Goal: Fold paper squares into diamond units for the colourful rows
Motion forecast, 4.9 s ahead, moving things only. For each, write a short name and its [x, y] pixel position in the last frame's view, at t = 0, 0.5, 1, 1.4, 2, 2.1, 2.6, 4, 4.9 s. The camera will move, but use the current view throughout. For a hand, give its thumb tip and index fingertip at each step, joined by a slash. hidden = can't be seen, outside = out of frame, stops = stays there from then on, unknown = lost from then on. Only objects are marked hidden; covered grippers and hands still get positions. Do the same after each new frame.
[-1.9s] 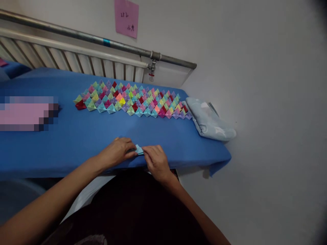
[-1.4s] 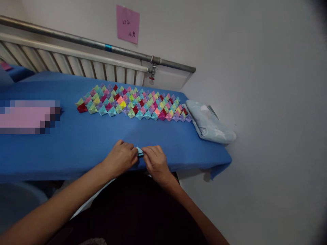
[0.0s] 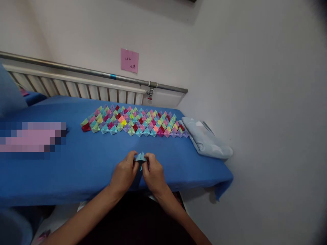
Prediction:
light blue folded origami paper: [141, 159] [142, 159] [138, 162] [140, 167] [131, 166] [133, 166] [135, 165] [135, 174] [131, 176]
left hand: [135, 160]/[137, 154] [136, 163]/[140, 159] [137, 161]/[134, 158] [138, 162]/[137, 159] [131, 156]/[129, 160] [132, 155]/[130, 159] [136, 156]/[133, 159] [135, 172]/[130, 174] [128, 173]/[129, 174]
right hand: [146, 161]/[142, 157] [149, 162]/[143, 159] [144, 166]/[141, 162] [139, 161]/[139, 167] [133, 171]/[138, 178] [134, 170]/[138, 177] [134, 170]/[135, 177] [137, 170]/[140, 165] [135, 174]/[132, 176]

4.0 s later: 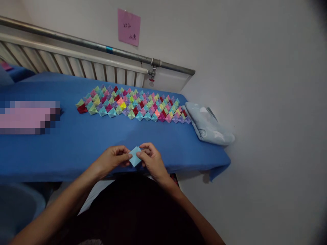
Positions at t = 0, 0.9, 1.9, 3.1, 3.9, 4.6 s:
left hand: [136, 155]/[131, 157] [129, 156]/[130, 157] [126, 160]/[129, 157] [126, 159]/[133, 160] [130, 158]/[132, 158] [129, 152]/[126, 156]
right hand: [138, 153]/[140, 148] [136, 156]/[133, 158] [135, 161]/[133, 160] [137, 162]/[132, 159] [139, 158]/[137, 159] [139, 154]/[139, 159]

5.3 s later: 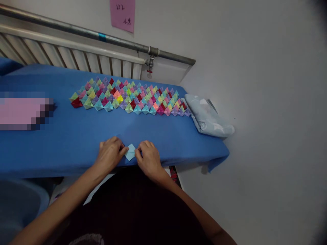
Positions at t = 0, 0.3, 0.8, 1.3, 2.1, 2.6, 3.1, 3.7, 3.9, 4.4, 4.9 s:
light blue folded origami paper: [130, 152] [130, 152] [132, 151] [130, 153] [131, 152] [132, 145] [137, 146] [134, 152] [133, 150] [130, 153] [132, 155]
left hand: [126, 145]/[122, 150] [126, 146]/[121, 151] [131, 156]/[134, 151] [123, 159]/[126, 151] [130, 148]/[136, 147] [132, 143]/[128, 142] [133, 147]/[128, 147] [127, 152]/[132, 151] [127, 149]/[131, 150] [122, 154]/[129, 151] [121, 156]/[135, 152]
right hand: [137, 148]/[137, 152] [138, 148]/[138, 152] [137, 147]/[138, 151] [136, 149]/[139, 152] [140, 149]/[141, 151] [143, 146]/[144, 143] [134, 151]/[136, 148] [137, 155]/[133, 153] [136, 152]/[133, 150] [133, 159]/[130, 154] [136, 161]/[134, 153]

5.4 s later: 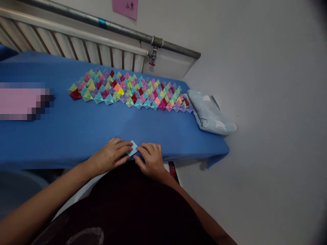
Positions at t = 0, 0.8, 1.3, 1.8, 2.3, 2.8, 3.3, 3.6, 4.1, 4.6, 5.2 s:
left hand: [129, 155]/[133, 150] [128, 146]/[126, 148] [127, 144]/[124, 146] [128, 143]/[123, 146] [127, 143]/[122, 146] [124, 151]/[135, 148] [123, 152]/[134, 148] [116, 147]/[120, 145] [121, 147]/[122, 147] stops
right hand: [135, 155]/[136, 149] [138, 147]/[138, 150] [138, 146]/[139, 149] [138, 144]/[139, 148] [139, 144]/[140, 148] [138, 145]/[140, 148] [137, 142]/[134, 144] [134, 144]/[132, 143] stops

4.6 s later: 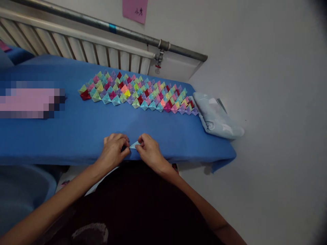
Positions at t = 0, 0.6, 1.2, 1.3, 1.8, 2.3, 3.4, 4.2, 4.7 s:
light blue folded origami paper: [135, 146] [135, 145] [135, 145] [135, 146] [135, 144] [136, 146] [139, 146] [141, 142] [143, 143]
left hand: [126, 146]/[128, 147] [127, 148]/[130, 148] [127, 149]/[130, 149] [125, 151]/[130, 148] [130, 155]/[133, 148] [128, 155]/[133, 149] [136, 147]/[134, 146] [140, 141]/[140, 136] [142, 141]/[141, 138]
right hand: [138, 144]/[137, 143] [137, 145]/[137, 143] [137, 145]/[136, 144] [137, 145]/[136, 144] [137, 145]/[136, 144] [143, 147]/[143, 144] [143, 149]/[142, 147] [145, 142]/[145, 134] [145, 143]/[145, 135]

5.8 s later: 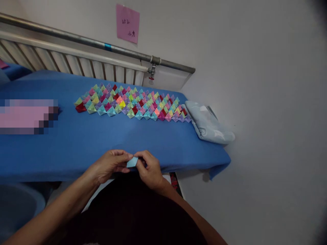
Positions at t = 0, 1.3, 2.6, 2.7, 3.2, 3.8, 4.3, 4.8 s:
left hand: [135, 155]/[130, 159] [138, 158]/[134, 165] [136, 159]/[131, 166] [138, 159]/[133, 165] [137, 156]/[131, 163] [131, 155]/[133, 156] stops
right hand: [137, 159]/[133, 159] [137, 156]/[138, 160] [138, 159]/[139, 164] [137, 159]/[139, 165] [136, 156]/[137, 153] [139, 158]/[132, 157] stops

